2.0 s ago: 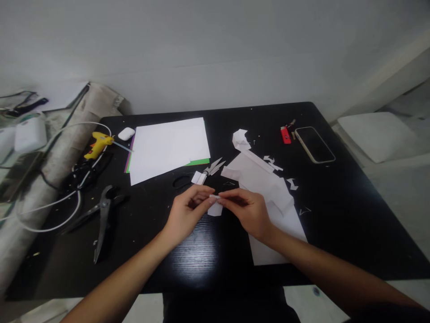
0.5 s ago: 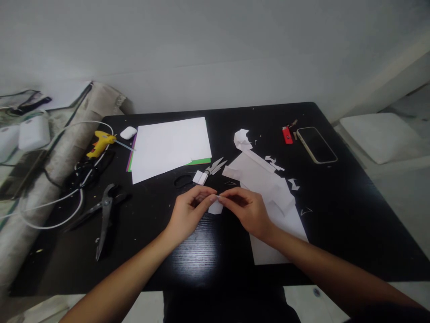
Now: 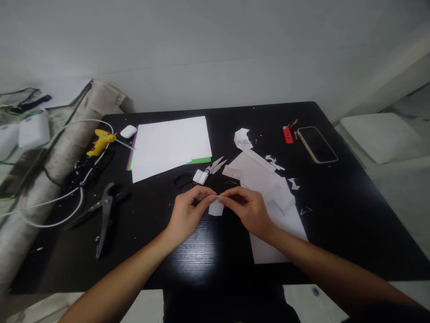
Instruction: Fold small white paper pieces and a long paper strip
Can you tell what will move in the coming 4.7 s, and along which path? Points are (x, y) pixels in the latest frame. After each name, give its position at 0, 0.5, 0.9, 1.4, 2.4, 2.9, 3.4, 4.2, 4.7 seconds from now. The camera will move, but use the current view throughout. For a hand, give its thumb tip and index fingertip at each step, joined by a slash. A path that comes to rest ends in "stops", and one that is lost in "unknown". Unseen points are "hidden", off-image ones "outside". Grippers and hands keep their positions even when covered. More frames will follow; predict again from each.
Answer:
left hand: (215, 196)/(216, 197) (214, 193)/(216, 197) (213, 194)/(217, 194) (216, 196)/(218, 190) (215, 195)/(218, 196) (213, 194)/(213, 200) (215, 197)/(213, 204) (213, 193)/(217, 194) (214, 194)/(213, 189)
right hand: (218, 199)/(220, 198) (219, 198)/(221, 197) (220, 197)/(221, 197) (218, 197)/(218, 196) (217, 197)/(217, 201) (215, 202)/(216, 208) (214, 206)/(215, 213) (216, 201)/(218, 202) (218, 201)/(217, 187)

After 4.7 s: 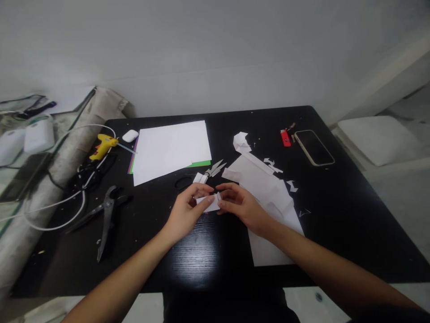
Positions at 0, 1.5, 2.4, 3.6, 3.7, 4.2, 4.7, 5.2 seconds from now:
small folded white paper strip: (210, 202) (210, 192) (213, 197) (217, 197) (217, 196) (216, 196) (214, 190) (215, 192)
left hand: (214, 196)/(213, 191) (209, 195)/(207, 182) (209, 196)/(210, 196) (206, 199)/(215, 194) (205, 196)/(211, 190) (203, 190)/(192, 178) (215, 201)/(210, 184) (217, 202)/(210, 186)
right hand: (217, 203)/(217, 189) (219, 199)/(221, 189) (218, 203)/(217, 194) (223, 196)/(219, 188) (222, 199)/(219, 189) (219, 204)/(217, 197) (218, 203)/(224, 189) (216, 202)/(220, 201)

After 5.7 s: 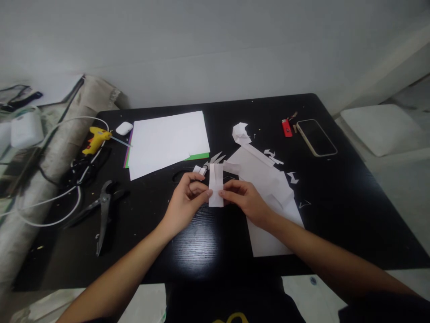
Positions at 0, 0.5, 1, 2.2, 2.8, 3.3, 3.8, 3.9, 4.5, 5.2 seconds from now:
small folded white paper strip: (216, 186) (216, 183) (217, 180) (219, 190) (221, 193) (222, 187) stops
left hand: (213, 190)/(203, 180) (213, 190)/(210, 193) (212, 191)/(210, 190) (215, 191)/(211, 187) (216, 194)/(215, 190) (215, 191)/(214, 194) (214, 193)/(214, 187) (216, 196)/(214, 185) (222, 204)/(213, 187) (213, 196)/(210, 184)
right hand: (217, 193)/(219, 194) (216, 193)/(221, 194) (218, 192)/(219, 189) (217, 194)/(219, 178) (217, 192)/(218, 188) (218, 190)/(218, 192) (220, 185)/(219, 190) (220, 186)/(218, 191) (220, 185)/(216, 189) (219, 190)/(219, 187)

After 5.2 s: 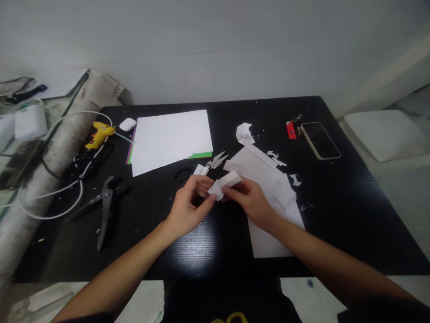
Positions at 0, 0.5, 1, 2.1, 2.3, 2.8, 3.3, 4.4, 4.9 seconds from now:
small folded white paper strip: (222, 185) (225, 190) (226, 191) (220, 187) (219, 187) (218, 188) (220, 187) (219, 197) (218, 197)
left hand: (215, 195)/(213, 183) (214, 193)/(214, 189) (218, 192)/(217, 195) (216, 188)/(215, 191) (219, 191)/(216, 192) (219, 194)/(218, 196) (220, 193)/(216, 193) (210, 191)/(213, 192) (211, 190)/(212, 187)

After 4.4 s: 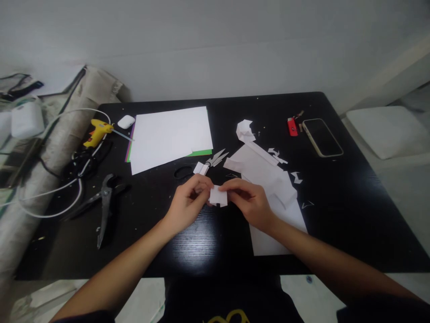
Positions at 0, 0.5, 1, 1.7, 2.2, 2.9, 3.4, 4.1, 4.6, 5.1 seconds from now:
left hand: (210, 189)/(213, 190) (211, 188)/(212, 186) (217, 191)/(213, 192) (217, 191)/(215, 185) (215, 190)/(216, 192) (215, 190)/(216, 192) (220, 193)/(217, 194) (217, 190)/(213, 194) stops

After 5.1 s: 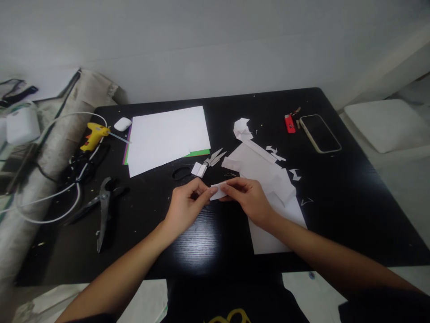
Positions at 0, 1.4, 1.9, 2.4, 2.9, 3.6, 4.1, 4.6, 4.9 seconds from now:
small folded white paper strip: (218, 190) (217, 190) (217, 190) (217, 190) (214, 189) (210, 203) (214, 192) (217, 193) (213, 189)
left hand: (216, 190)/(209, 198) (216, 189)/(207, 198) (215, 187)/(212, 191) (214, 188)/(211, 192) (212, 186)/(209, 192) (215, 189)/(213, 194) (206, 190)/(215, 181) (210, 193)/(215, 186) (212, 186)/(208, 195)
right hand: (219, 187)/(219, 186) (219, 188)/(220, 183) (218, 189)/(220, 184) (222, 183)/(219, 184) (217, 189)/(217, 189) (212, 198)/(212, 201) (220, 185)/(216, 185) (222, 191)/(214, 184) (216, 193)/(217, 184)

